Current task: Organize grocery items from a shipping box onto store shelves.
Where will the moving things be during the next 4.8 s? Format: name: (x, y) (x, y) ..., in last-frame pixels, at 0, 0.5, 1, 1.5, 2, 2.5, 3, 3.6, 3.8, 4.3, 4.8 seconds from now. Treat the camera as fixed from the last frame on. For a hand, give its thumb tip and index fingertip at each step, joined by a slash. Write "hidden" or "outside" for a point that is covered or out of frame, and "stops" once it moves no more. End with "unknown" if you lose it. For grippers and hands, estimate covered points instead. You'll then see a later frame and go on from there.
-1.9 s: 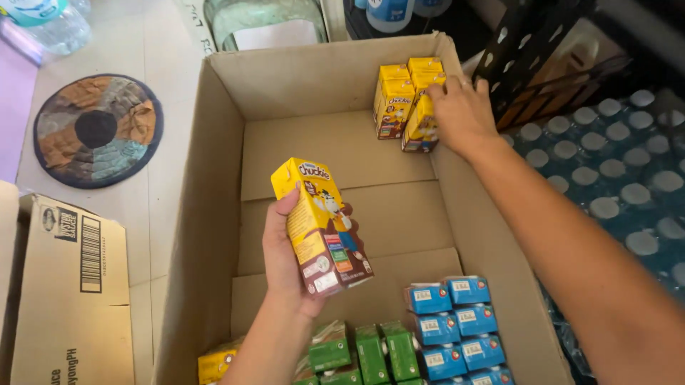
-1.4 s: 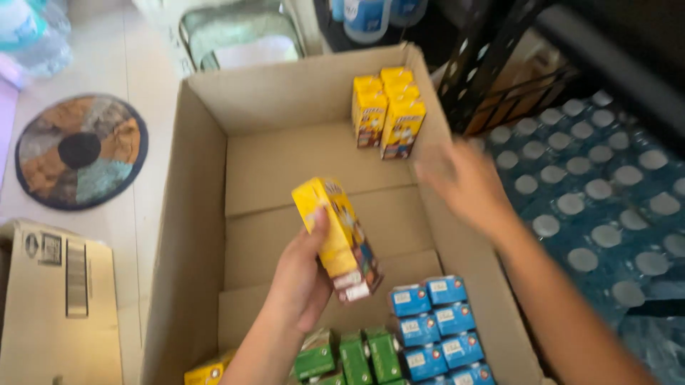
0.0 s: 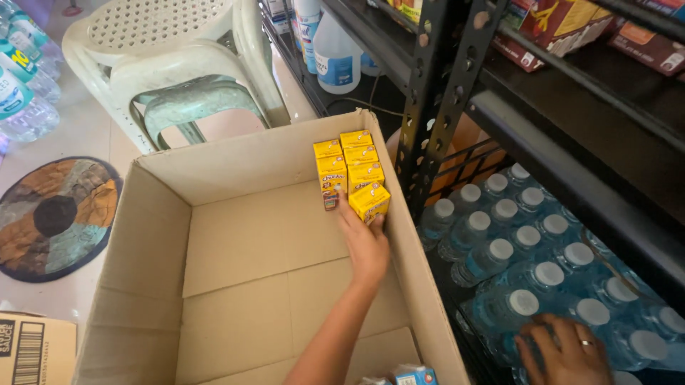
yellow Chuckie drink carton: (546, 30) (546, 30) (546, 30) (546, 30) outside outside (402, 123) (322, 291) (309, 285) (324, 290) (358, 314)
yellow Chuckie drink carton: hidden outside outside outside outside outside (619, 117) (380, 318) (390, 287) (374, 251) (371, 252)
left hand: (381, 219)/(341, 191) (374, 206)/(316, 171) (590, 26)/outside outside outside outside (515, 296)/(419, 54) (323, 322)/(290, 279) (309, 315)/(276, 275) (330, 324)/(296, 284) (372, 335)/(329, 305)
right hand: (519, 344)/(527, 330) (527, 349)/(534, 336) outside outside outside outside unknown

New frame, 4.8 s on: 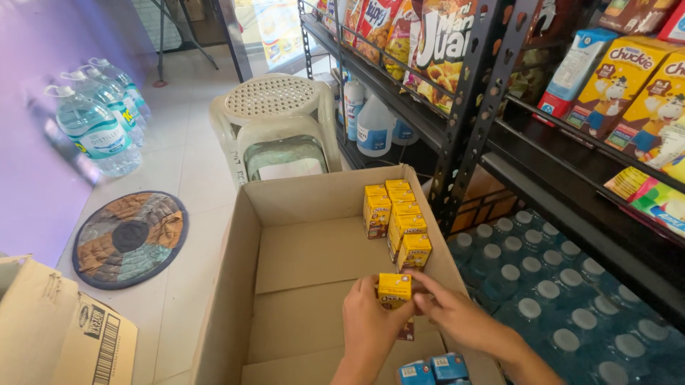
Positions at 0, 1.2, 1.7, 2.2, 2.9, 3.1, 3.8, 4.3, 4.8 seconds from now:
yellow Chuckie drink carton: (396, 301) (410, 277) (405, 274) (364, 275) (370, 251) (384, 231) stops
yellow Chuckie drink carton: (413, 255) (413, 255) (402, 253) (361, 250) (365, 231) (379, 211) stops
left hand: (413, 299)/(382, 280) (390, 323)/(384, 325) (396, 337)/(387, 333) (391, 344)/(390, 335) (391, 347)/(387, 344) (390, 348)/(387, 346) (392, 328)/(391, 316) (539, 264)/(548, 231) outside
right hand: (413, 300)/(405, 276) (426, 272)/(424, 251) (421, 267)/(408, 234) (376, 278)/(366, 233) (379, 246)/(366, 211) (363, 246)/(348, 223) (368, 268)/(356, 231) (659, 179)/outside outside

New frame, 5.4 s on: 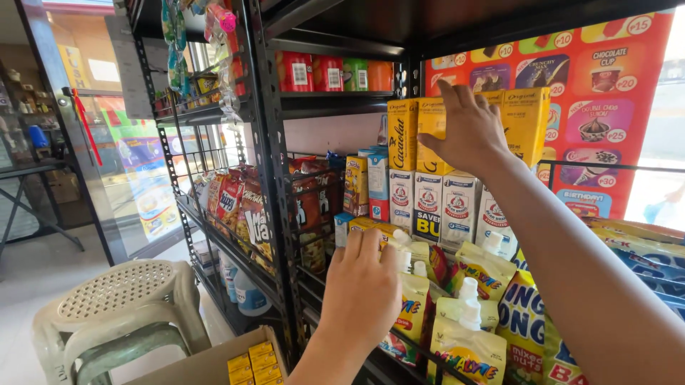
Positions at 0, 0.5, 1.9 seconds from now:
pair of yellow Cacaolat cartons: (514, 125) (468, 139) (537, 205)
left hand: (389, 274)/(386, 257) (430, 246)/(420, 233) (520, 240)/(530, 230)
right hand: (421, 138)/(446, 83) (461, 121)/(510, 94) (503, 99)/(520, 78)

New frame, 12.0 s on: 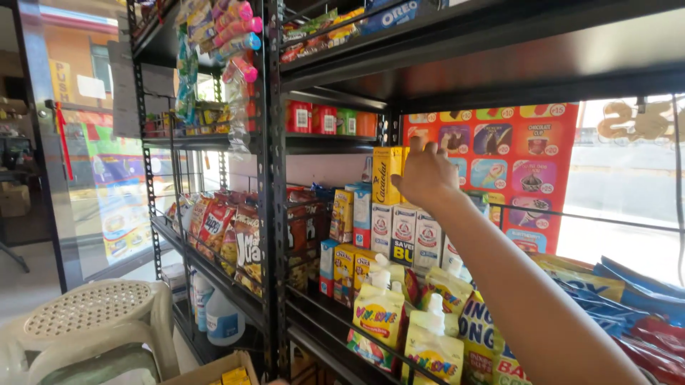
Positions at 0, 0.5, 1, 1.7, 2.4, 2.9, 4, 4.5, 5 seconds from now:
yellow Cacaolat carton: (386, 175) (393, 171) (383, 170) (348, 143) (376, 194) (376, 200) (276, 273) (301, 307) (321, 334)
yellow Cacaolat carton: hidden (412, 151) (412, 151) (412, 151) (387, 151) (384, 158) (332, 268) (354, 307) (366, 328)
yellow Cacaolat carton: hidden (416, 158) (416, 158) (416, 158) (416, 158) (416, 158) (416, 158) (409, 164) (408, 172)
right hand: (393, 176)/(418, 140) (383, 190)/(421, 158) (377, 187)/(404, 171) (376, 149)/(355, 142) (339, 184)/(340, 157) (381, 154)/(335, 154) (341, 131)/(353, 136) (397, 174)/(430, 168) (398, 179)/(423, 178)

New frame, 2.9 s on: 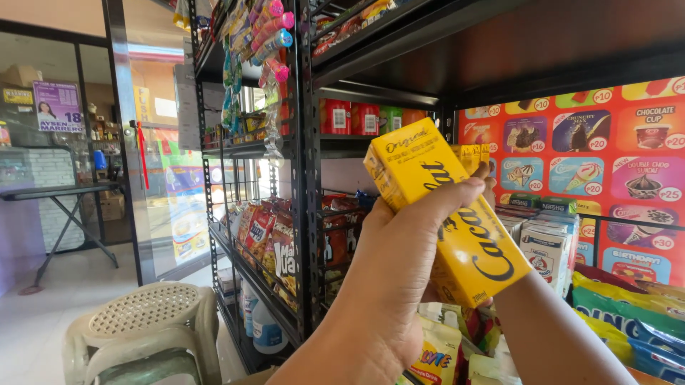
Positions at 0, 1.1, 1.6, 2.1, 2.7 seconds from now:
yellow Cacaolat carton: (447, 212) (328, 288) (354, 325) (375, 355) outside
yellow Cacaolat carton: (469, 163) (407, 315) (425, 349) (434, 366) outside
yellow Cacaolat carton: (485, 157) (485, 157) (473, 164) (471, 172) (425, 154)
left hand: (464, 179)/(465, 174) (308, 244)/(333, 232) unknown
right hand: (447, 155)/(392, 155) (397, 130)/(410, 135) (458, 175)/(498, 168) (459, 180)/(488, 179) (430, 147)/(423, 143)

